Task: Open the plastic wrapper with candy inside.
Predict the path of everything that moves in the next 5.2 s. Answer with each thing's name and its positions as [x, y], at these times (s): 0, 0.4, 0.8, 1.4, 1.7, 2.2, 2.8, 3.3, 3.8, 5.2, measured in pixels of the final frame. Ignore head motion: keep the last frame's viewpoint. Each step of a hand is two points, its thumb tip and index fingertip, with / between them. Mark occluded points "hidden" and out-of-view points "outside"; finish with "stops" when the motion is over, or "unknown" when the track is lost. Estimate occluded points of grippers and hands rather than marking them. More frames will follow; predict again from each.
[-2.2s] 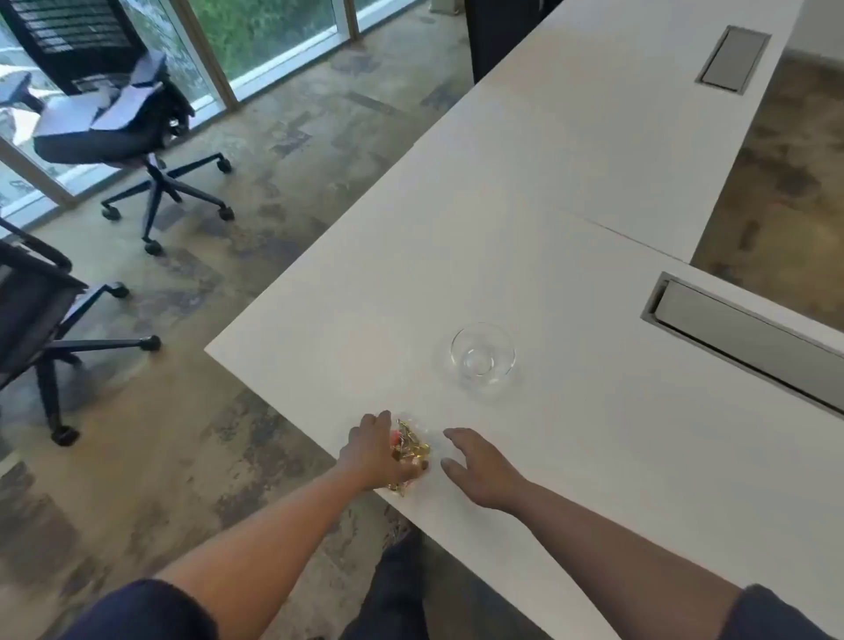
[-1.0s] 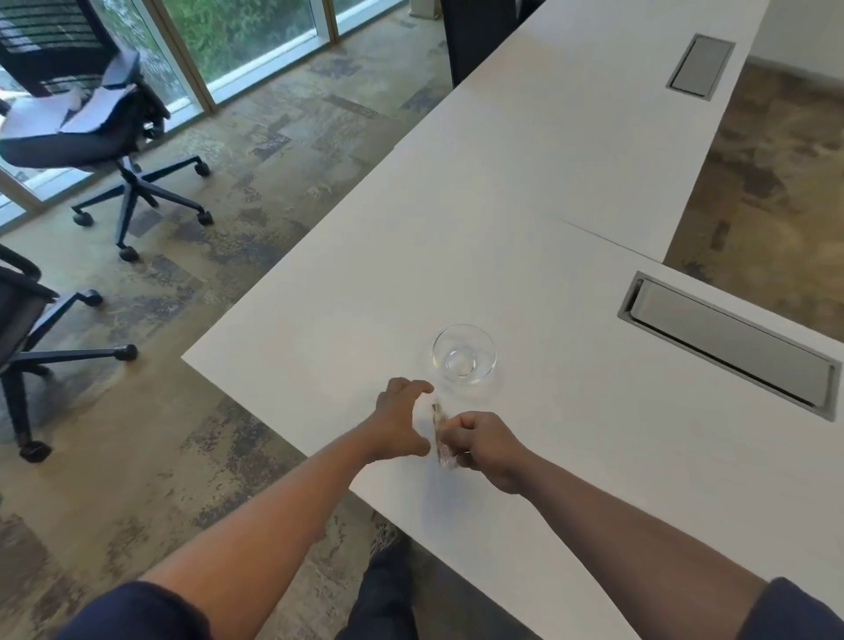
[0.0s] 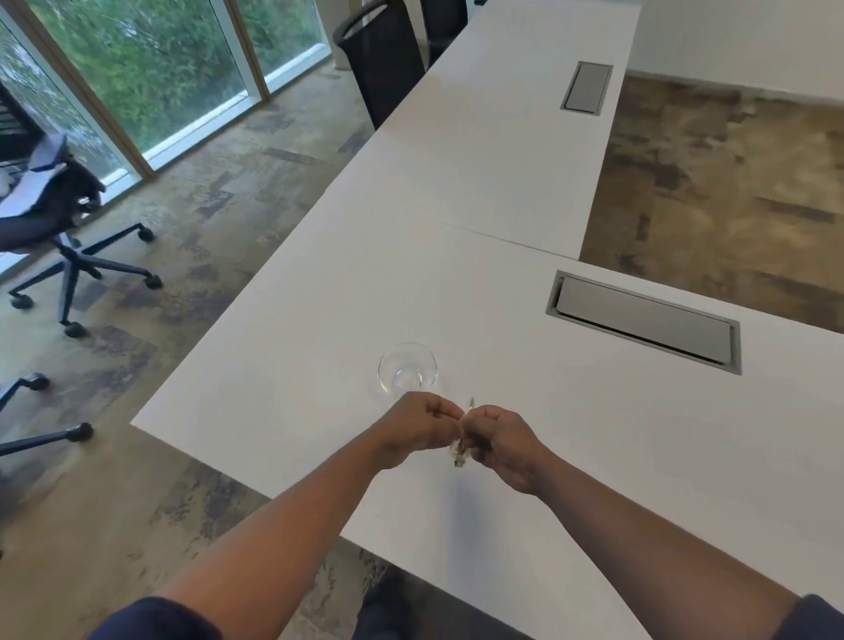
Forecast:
gold and orange candies: [459, 454] [463, 461] [459, 465] [465, 459] [458, 458] [469, 459] [468, 455] [459, 455] [454, 450] [458, 434]
left hand: [459, 436]/[460, 426] [456, 433]/[462, 430] [453, 439]/[467, 433] [468, 444]/[471, 424] [469, 433]/[467, 424] [467, 435]/[475, 429] [473, 437]/[475, 436] [466, 428]/[466, 438] [457, 436]/[469, 437] [431, 415]/[445, 417]
right hand: [460, 430]/[467, 431] [465, 427]/[470, 432] [461, 418]/[471, 432] [468, 429]/[473, 434] [469, 427]/[468, 435] [473, 423]/[479, 435] [480, 432]/[487, 434] [471, 421]/[465, 441] [471, 419]/[467, 438] [485, 438]/[498, 447]

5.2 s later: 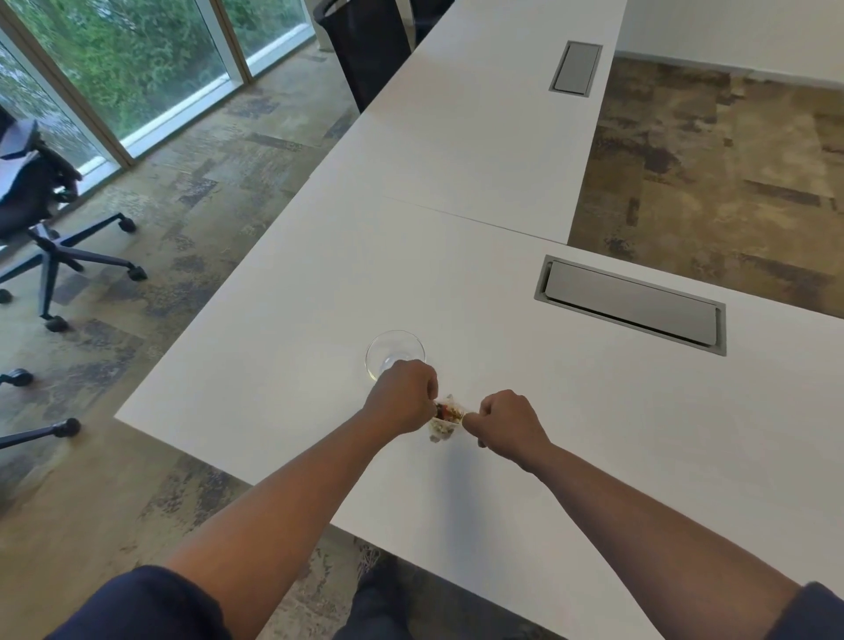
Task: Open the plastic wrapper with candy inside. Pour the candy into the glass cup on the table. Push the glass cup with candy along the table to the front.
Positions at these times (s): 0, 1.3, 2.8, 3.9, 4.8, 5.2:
clear plastic wrapper: [447, 418] [441, 372] [421, 331] [394, 406] [368, 436] [368, 436]
gold and orange candies: [446, 420] [463, 381] [389, 362] stops
left hand: [418, 402]/[432, 404] [398, 357]/[414, 350] [398, 372]/[375, 342] [383, 415]/[369, 408] [332, 397]/[319, 398] [341, 354]/[347, 343]
right hand: [472, 423]/[486, 432] [478, 358]/[467, 370] [447, 301]/[429, 316] [418, 422]/[421, 413] [428, 398]/[426, 393] [433, 341]/[429, 332]

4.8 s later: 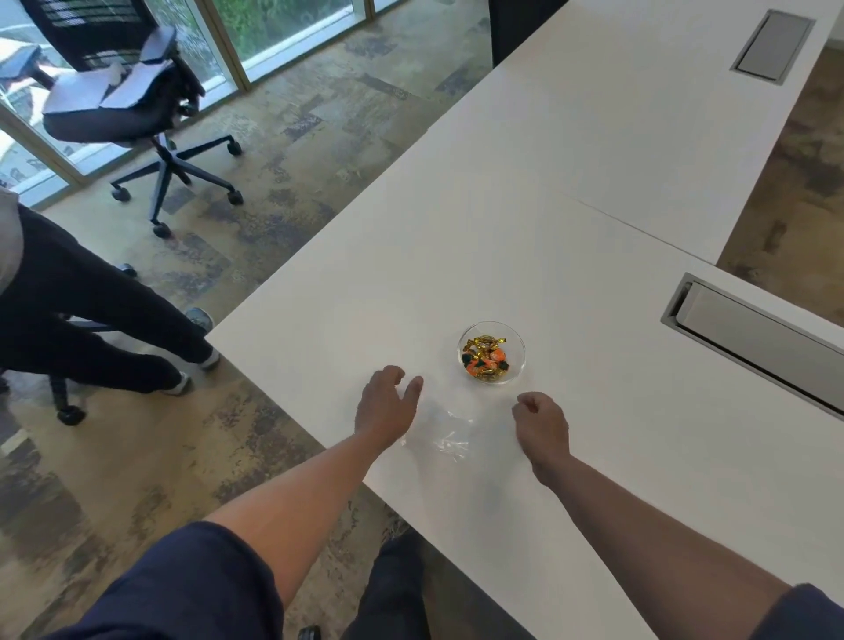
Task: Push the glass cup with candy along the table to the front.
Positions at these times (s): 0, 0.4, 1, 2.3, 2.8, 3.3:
small glass cup: [491, 352] [491, 352] [490, 357] [749, 515] [721, 515] [717, 501]
gold and orange candies: [484, 358] [484, 358] [485, 356] [769, 525] [739, 524] [732, 508]
left hand: [418, 378]/[401, 375] [438, 336]/[444, 324] [456, 324]/[480, 320] [761, 468]/[806, 491] [732, 470]/[760, 489] [742, 466]/[756, 476]
right hand: [520, 407]/[517, 400] [543, 347]/[537, 335] [521, 335]/[509, 325] outside/[830, 511] [810, 535]/[800, 510] [795, 518]/[782, 491]

